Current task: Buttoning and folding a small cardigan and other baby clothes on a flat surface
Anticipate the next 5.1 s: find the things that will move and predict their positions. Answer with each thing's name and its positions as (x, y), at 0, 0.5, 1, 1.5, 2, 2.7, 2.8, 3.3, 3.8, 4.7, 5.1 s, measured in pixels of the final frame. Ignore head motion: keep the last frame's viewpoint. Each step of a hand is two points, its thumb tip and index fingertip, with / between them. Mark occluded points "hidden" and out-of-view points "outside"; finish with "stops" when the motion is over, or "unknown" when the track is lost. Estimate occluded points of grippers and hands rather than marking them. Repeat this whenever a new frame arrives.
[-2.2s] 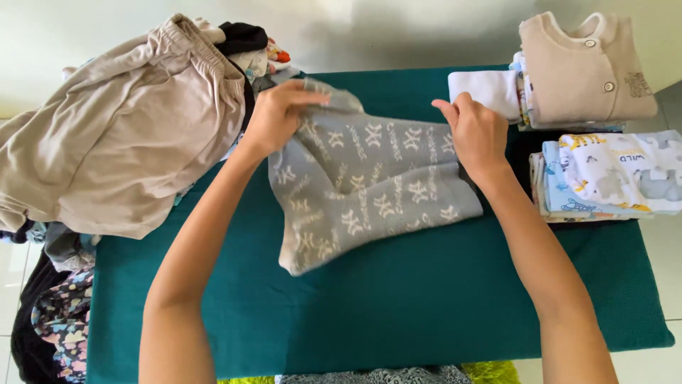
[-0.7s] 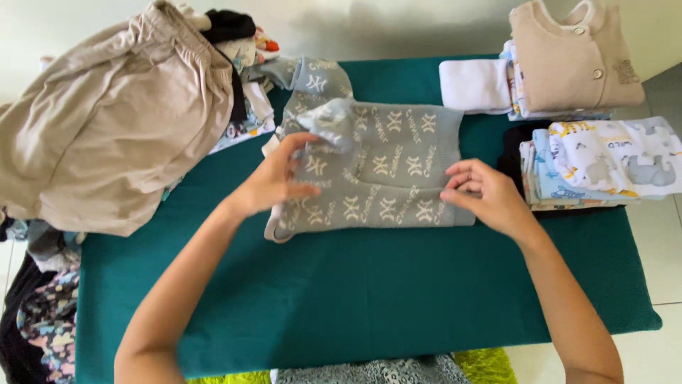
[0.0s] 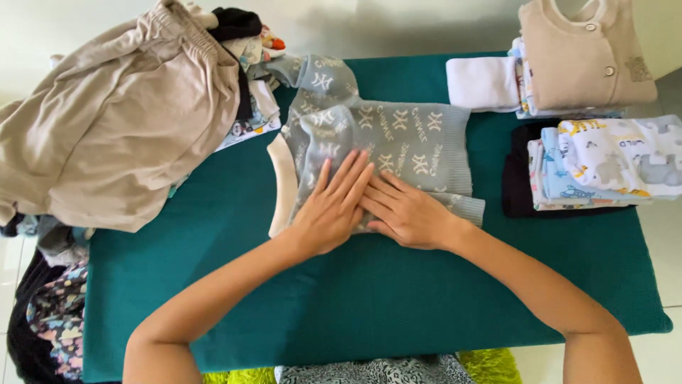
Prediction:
small gray patterned cardigan with cream collar: (373, 158) (366, 170) (364, 175) (370, 168) (367, 160) (372, 166) (370, 150) (373, 161) (375, 174) (371, 186) (372, 191)
left hand: (359, 206)/(366, 162) (313, 211)/(297, 175) (305, 214)/(287, 185) (308, 236)/(315, 226) (339, 201)/(311, 205) (339, 199)/(330, 181) (366, 205)/(370, 172) (326, 162)/(313, 122) (304, 132)/(307, 114) (282, 166)/(291, 162) (291, 170)/(302, 159)
right hand: (371, 227)/(357, 189) (412, 187)/(423, 151) (359, 113)/(351, 95) (459, 196)/(433, 206) (386, 214)/(376, 178) (412, 173)/(423, 155) (389, 188)/(391, 155) (416, 162)/(430, 120) (443, 141)/(440, 127) (406, 186)/(440, 140) (337, 137)/(344, 138)

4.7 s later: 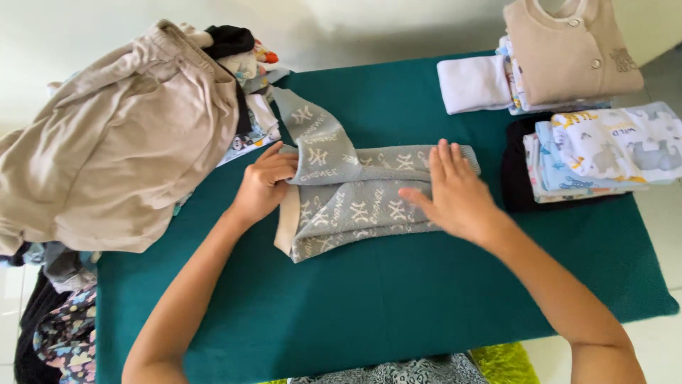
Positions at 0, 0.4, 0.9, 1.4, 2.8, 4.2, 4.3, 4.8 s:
small gray patterned cardigan with cream collar: (371, 195) (372, 200) (366, 200) (366, 203) (370, 198) (378, 194) (373, 195) (322, 206)
left hand: (282, 181)/(292, 177) (291, 184)/(302, 173) (283, 164)/(298, 158) (348, 180)/(335, 142) (290, 166)/(292, 163) (402, 246)/(383, 187) (371, 203)/(363, 170) (311, 182)/(318, 178)
right hand: (405, 193)/(435, 146) (334, 149)/(342, 150) (380, 281)/(355, 286) (386, 193)/(389, 157) (447, 183)/(462, 155) (441, 174)/(451, 163) (422, 170)/(440, 153) (327, 197)/(325, 169)

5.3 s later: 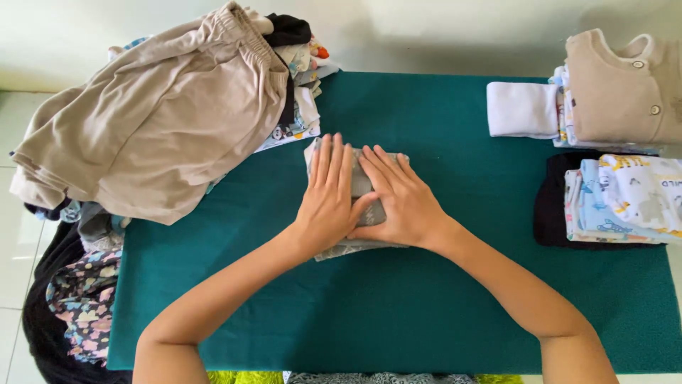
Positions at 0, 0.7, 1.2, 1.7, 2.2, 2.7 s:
small gray patterned cardigan with cream collar: (359, 194) (366, 195) (413, 144) (399, 200) (400, 201) (406, 205)
left hand: (375, 195)/(346, 145) (371, 201)/(346, 154) (347, 136)/(363, 147) (353, 163)/(347, 163) (360, 162)/(352, 162) (400, 204)/(390, 153)
right hand: (350, 235)/(360, 159) (373, 200)/(386, 158) (404, 188)/(385, 172) (443, 189)/(461, 196) (454, 177)/(439, 176) (417, 210)/(450, 163)

